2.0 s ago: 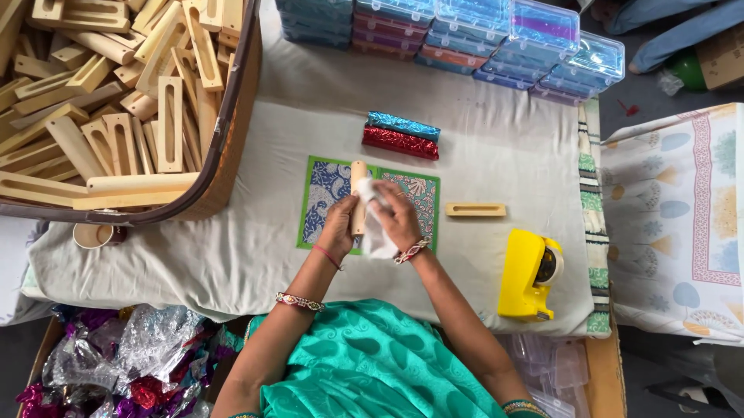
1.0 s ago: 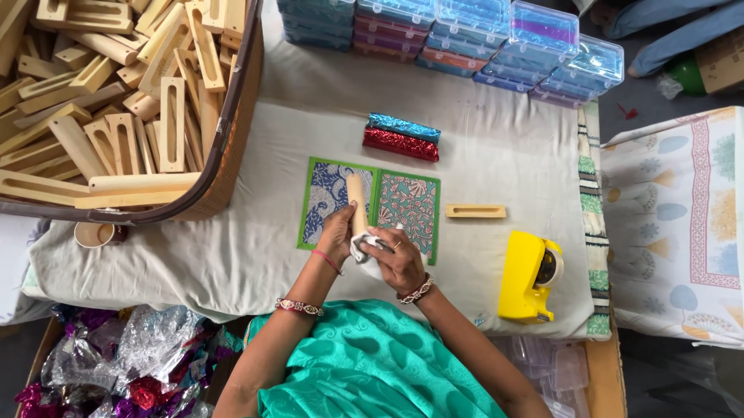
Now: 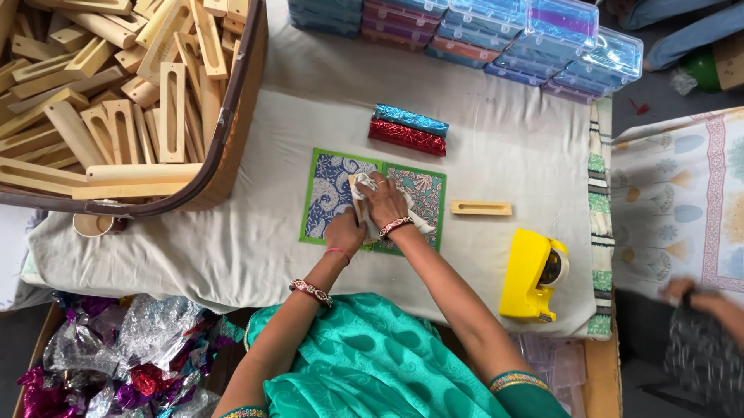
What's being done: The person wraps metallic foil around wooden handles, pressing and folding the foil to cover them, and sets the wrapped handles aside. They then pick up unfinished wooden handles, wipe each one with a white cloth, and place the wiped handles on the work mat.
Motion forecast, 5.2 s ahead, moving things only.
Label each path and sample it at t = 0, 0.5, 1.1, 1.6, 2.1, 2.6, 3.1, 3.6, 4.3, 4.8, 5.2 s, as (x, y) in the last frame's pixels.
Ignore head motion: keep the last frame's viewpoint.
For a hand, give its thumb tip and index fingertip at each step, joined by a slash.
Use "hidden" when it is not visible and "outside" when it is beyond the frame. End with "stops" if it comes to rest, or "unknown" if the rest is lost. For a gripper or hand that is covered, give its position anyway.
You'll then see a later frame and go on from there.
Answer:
slotted wooden handle: (359, 208) (360, 209) (364, 206) (359, 195) (361, 203) (363, 191) (374, 207) (375, 218) (372, 208) (371, 198) (382, 216)
white cloth: (384, 207) (388, 206) (387, 235) (374, 233) (351, 232) (354, 234) (399, 195) (398, 213) (367, 249) (370, 240) (399, 220)
left hand: (364, 224)/(353, 219) (364, 223)/(354, 220) (359, 224)/(355, 220) (354, 211)/(361, 215) (336, 202)/(355, 203) (336, 192)/(359, 190) (365, 204)/(375, 204) (360, 197)/(379, 207) (346, 196)/(370, 200) (360, 203)/(368, 190) (373, 215)/(384, 212)
right hand: (371, 198)/(359, 187) (375, 196)/(360, 191) (372, 251)/(369, 228) (362, 239)/(369, 227) (349, 237)/(347, 220) (354, 236)/(350, 219) (403, 187)/(397, 170) (407, 209)/(400, 196) (375, 239)/(365, 237) (377, 237)/(363, 218) (415, 191)/(408, 178)

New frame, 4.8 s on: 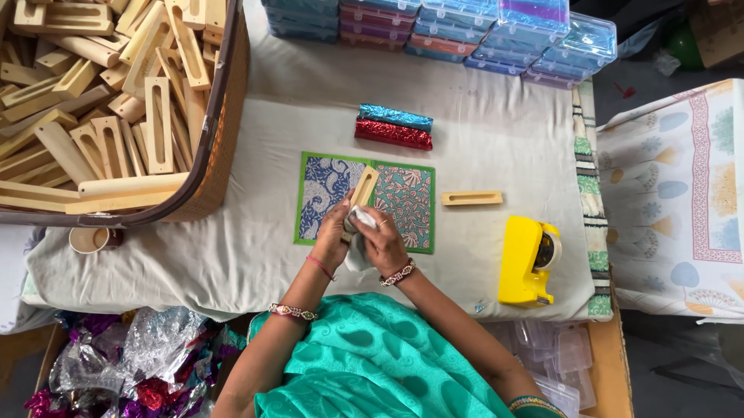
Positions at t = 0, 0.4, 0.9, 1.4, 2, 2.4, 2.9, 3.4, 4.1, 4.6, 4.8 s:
slotted wooden handle: (359, 197) (371, 214) (369, 213) (365, 214) (305, 174) (294, 177) stops
slotted wooden handle: (472, 197) (472, 197) (472, 197) (472, 197) (472, 197) (452, 195) (366, 213) stops
white cloth: (359, 238) (388, 217) (380, 215) (362, 225) (466, 240) (439, 222) (396, 235) (394, 231) (376, 231) (375, 237) (355, 258)
left hand: (347, 203)/(355, 190) (361, 213)/(372, 210) (354, 204)/(371, 220) (337, 204)/(362, 217) (309, 188)/(300, 169) (364, 214)/(365, 212) (343, 218)/(356, 214) (342, 218)/(354, 212) (330, 212)/(354, 209) stops
right hand: (366, 235)/(351, 217) (401, 187)/(394, 174) (390, 197)/(395, 178) (373, 220)/(361, 203) (487, 214)/(484, 205) (440, 208)/(437, 202) (370, 235)/(358, 224) (375, 216)/(365, 207) (372, 217)/(372, 202) (373, 217)/(375, 198) (353, 247)/(353, 228)

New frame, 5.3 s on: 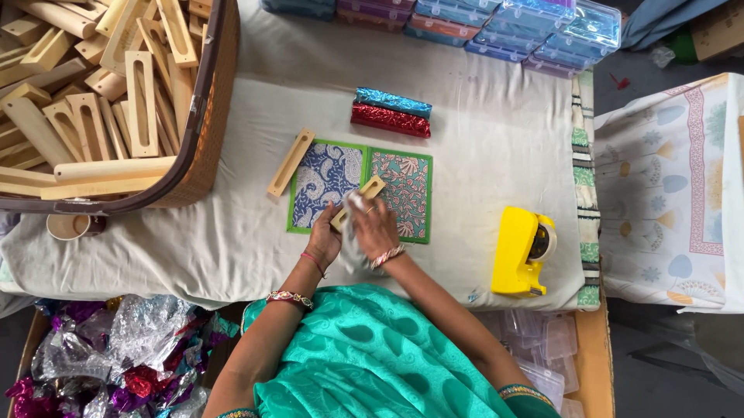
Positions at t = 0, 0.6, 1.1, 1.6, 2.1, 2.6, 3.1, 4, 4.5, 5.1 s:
white cloth: (356, 232) (368, 221) (363, 239) (351, 257) (355, 249) (376, 227) (352, 242) (347, 230) (353, 207) (378, 204)
left hand: (328, 201)/(351, 200) (336, 207)/(348, 201) (342, 202)/(354, 196) (333, 198)/(350, 194) (342, 204)/(353, 197) (344, 205)/(352, 197) (344, 204)/(350, 196) (332, 201)/(345, 208) (328, 203)/(347, 215) (356, 204)/(363, 219)
right hand: (352, 221)/(343, 201) (362, 199)/(364, 182) (371, 223)/(374, 198) (347, 246)/(334, 235) (359, 227)/(350, 217) (378, 194)/(373, 182) (353, 234)/(347, 217) (343, 231)/(343, 208) (353, 192)/(353, 175) (387, 166)/(389, 168)

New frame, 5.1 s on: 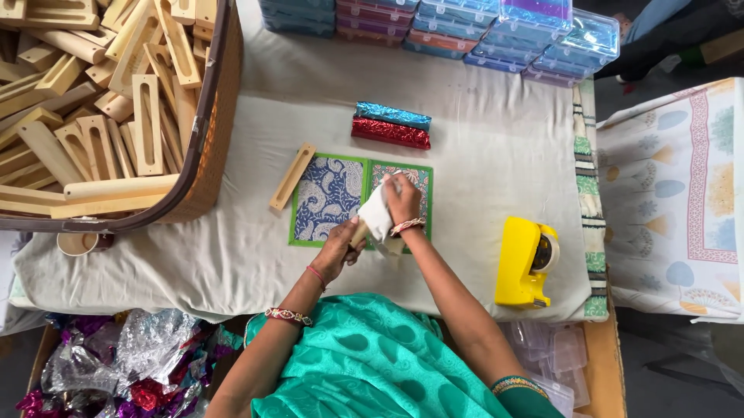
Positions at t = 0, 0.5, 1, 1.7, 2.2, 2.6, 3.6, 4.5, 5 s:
slotted wooden handle: (371, 216) (372, 199) (365, 181) (381, 205) (377, 209) (358, 196) (383, 235) (365, 215) (356, 214)
white cloth: (378, 216) (362, 221) (363, 238) (382, 188) (377, 200) (368, 228) (384, 206) (377, 217) (381, 226)
left hand: (355, 217)/(363, 231) (361, 216)/(370, 214) (357, 206)/(368, 199) (375, 231)/(384, 219) (359, 214)/(372, 236) (336, 205)/(364, 209) (354, 214)/(374, 227) (357, 240)/(346, 232) (345, 238)/(338, 219)
right hand: (385, 178)/(388, 180) (373, 212)/(391, 189) (369, 230)/(372, 204) (379, 185)/(408, 155) (380, 179)/(396, 163) (358, 243)/(377, 205) (395, 180)/(398, 176) (378, 212)/(378, 195) (382, 202)/(378, 195)

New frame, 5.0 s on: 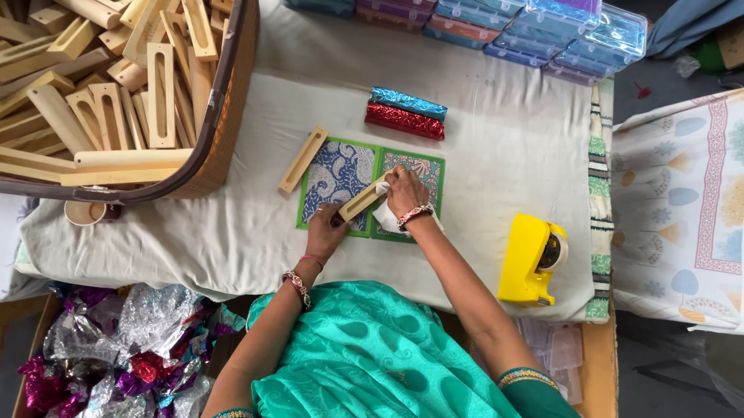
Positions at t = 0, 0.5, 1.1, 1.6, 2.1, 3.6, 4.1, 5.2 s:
white cloth: (388, 214) (383, 212) (379, 215) (361, 227) (378, 226) (390, 201) (386, 215) (354, 215)
left hand: (351, 223)/(345, 203) (351, 223)/(346, 201) (351, 226)/(345, 203) (346, 225)/(337, 194) (350, 223)/(330, 187) (351, 223)/(344, 206) stops
right hand: (391, 189)/(387, 182) (381, 189)/(384, 179) (380, 189)/(383, 181) (359, 216)/(353, 202) (392, 213)/(382, 201) (398, 197)/(390, 180) (389, 201)/(385, 185) (361, 227)/(349, 207)

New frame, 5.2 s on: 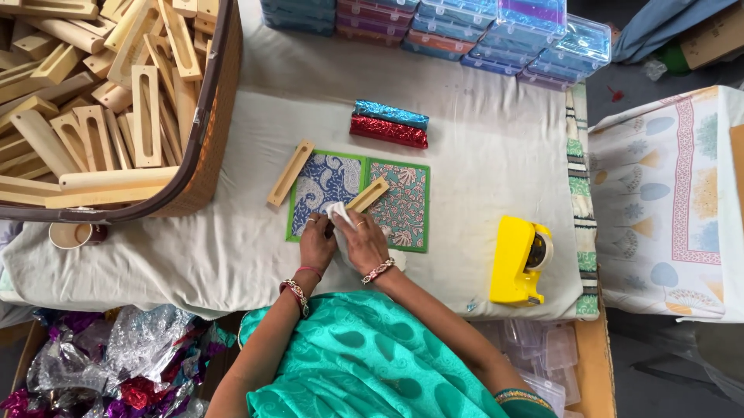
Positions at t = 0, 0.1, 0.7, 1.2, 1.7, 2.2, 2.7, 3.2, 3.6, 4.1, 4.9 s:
white cloth: (344, 223) (346, 223) (387, 219) (364, 209) (375, 214) (383, 219) (369, 225) (357, 250) (368, 244) (375, 220) (373, 240)
left hand: (334, 232)/(333, 218) (336, 231)/(333, 219) (340, 226)/(333, 213) (334, 218)/(335, 215) (329, 215)/(336, 224) (353, 232)/(351, 224) (363, 221)/(367, 215) (347, 211)/(366, 215) (355, 198)/(342, 193) (348, 222)/(344, 210) (355, 217)/(350, 202)
right hand: (351, 234)/(338, 215) (351, 233)/(337, 211) (382, 197)/(386, 178) (365, 206)/(372, 181) (376, 202)/(383, 173) (378, 180)/(390, 166) (379, 187)/(382, 181) (346, 245)/(367, 217) (367, 234)/(375, 214) (376, 222)/(371, 199) (375, 213)/(388, 204)

